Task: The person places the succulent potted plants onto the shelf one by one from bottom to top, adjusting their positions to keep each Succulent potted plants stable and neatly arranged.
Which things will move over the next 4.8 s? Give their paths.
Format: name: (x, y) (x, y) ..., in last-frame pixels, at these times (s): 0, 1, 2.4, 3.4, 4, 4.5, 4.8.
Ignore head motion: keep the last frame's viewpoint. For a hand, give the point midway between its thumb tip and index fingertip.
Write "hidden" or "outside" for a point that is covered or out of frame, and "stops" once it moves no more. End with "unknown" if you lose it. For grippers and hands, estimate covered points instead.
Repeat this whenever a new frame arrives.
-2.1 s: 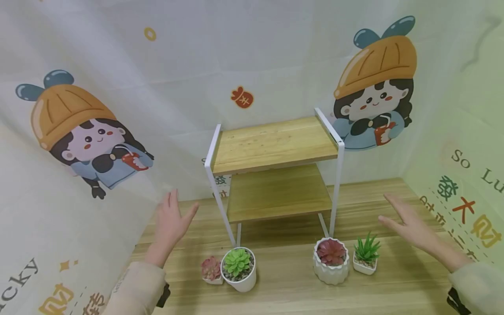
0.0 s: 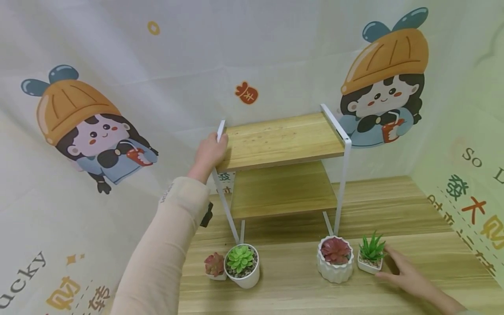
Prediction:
spiky green succulent in square white pot: (371, 256) (371, 256) (365, 238) (298, 206) (265, 197) (257, 195) (252, 193)
right hand: (365, 252) (358, 251) (354, 237) (293, 203) (262, 195) (255, 192) (252, 191)

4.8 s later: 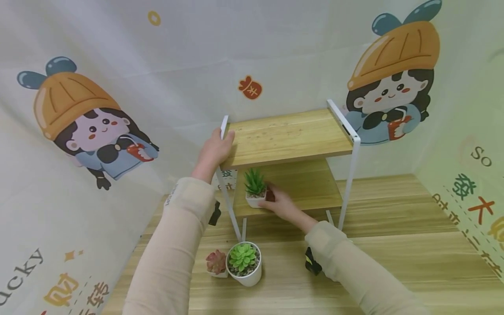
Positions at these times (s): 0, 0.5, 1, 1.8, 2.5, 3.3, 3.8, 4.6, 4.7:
right hand: (255, 189) (252, 188) (252, 189) (250, 191) (259, 194) (328, 229) (331, 246) stops

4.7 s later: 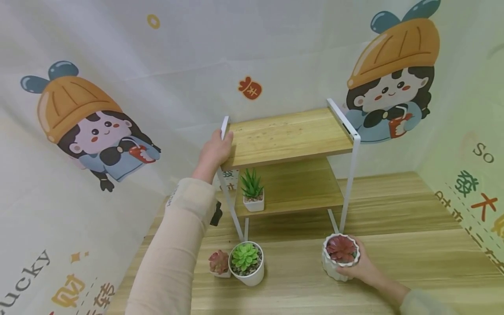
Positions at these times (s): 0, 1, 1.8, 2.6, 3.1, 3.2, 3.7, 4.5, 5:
dark red succulent in ribbed white pot: (341, 256) (340, 258) (328, 242) (305, 197) (305, 193) (305, 192) (306, 190) (304, 185) (303, 184)
right hand: (329, 245) (330, 247) (318, 232) (296, 188) (296, 183) (296, 184) (297, 181) (298, 177) (297, 177)

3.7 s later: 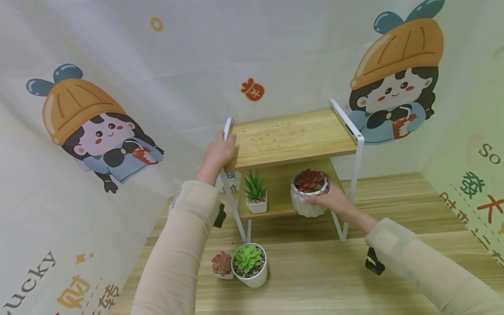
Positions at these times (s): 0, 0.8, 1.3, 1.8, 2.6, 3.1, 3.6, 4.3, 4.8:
left hand: (225, 133) (225, 133) (225, 134) (225, 133) (225, 133) (225, 134) (225, 134) (221, 149) (213, 238)
right hand: (300, 182) (301, 178) (300, 178) (306, 177) (334, 113) (334, 117) (332, 118) stops

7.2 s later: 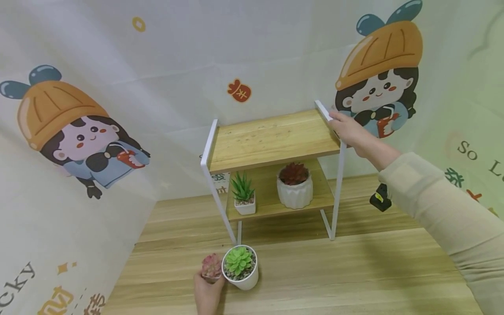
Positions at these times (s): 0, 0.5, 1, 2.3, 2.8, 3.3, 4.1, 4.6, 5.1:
pink succulent in square white pot: (212, 268) (199, 264) (202, 244) (227, 148) (234, 139) stops
left hand: (212, 263) (198, 260) (202, 243) (222, 157) (225, 144) (227, 146) (211, 135) stops

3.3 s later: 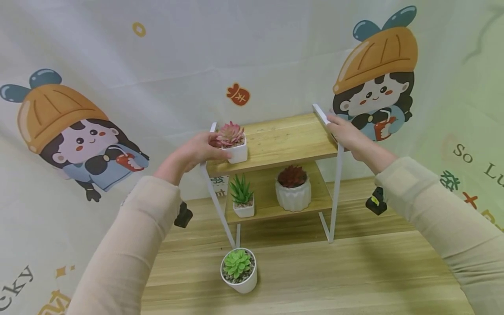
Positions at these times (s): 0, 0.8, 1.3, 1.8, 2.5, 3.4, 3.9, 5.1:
left hand: (226, 149) (210, 138) stops
right hand: (315, 121) (315, 121) (315, 120) (316, 121) (304, 147) (245, 262) (238, 260) (235, 260)

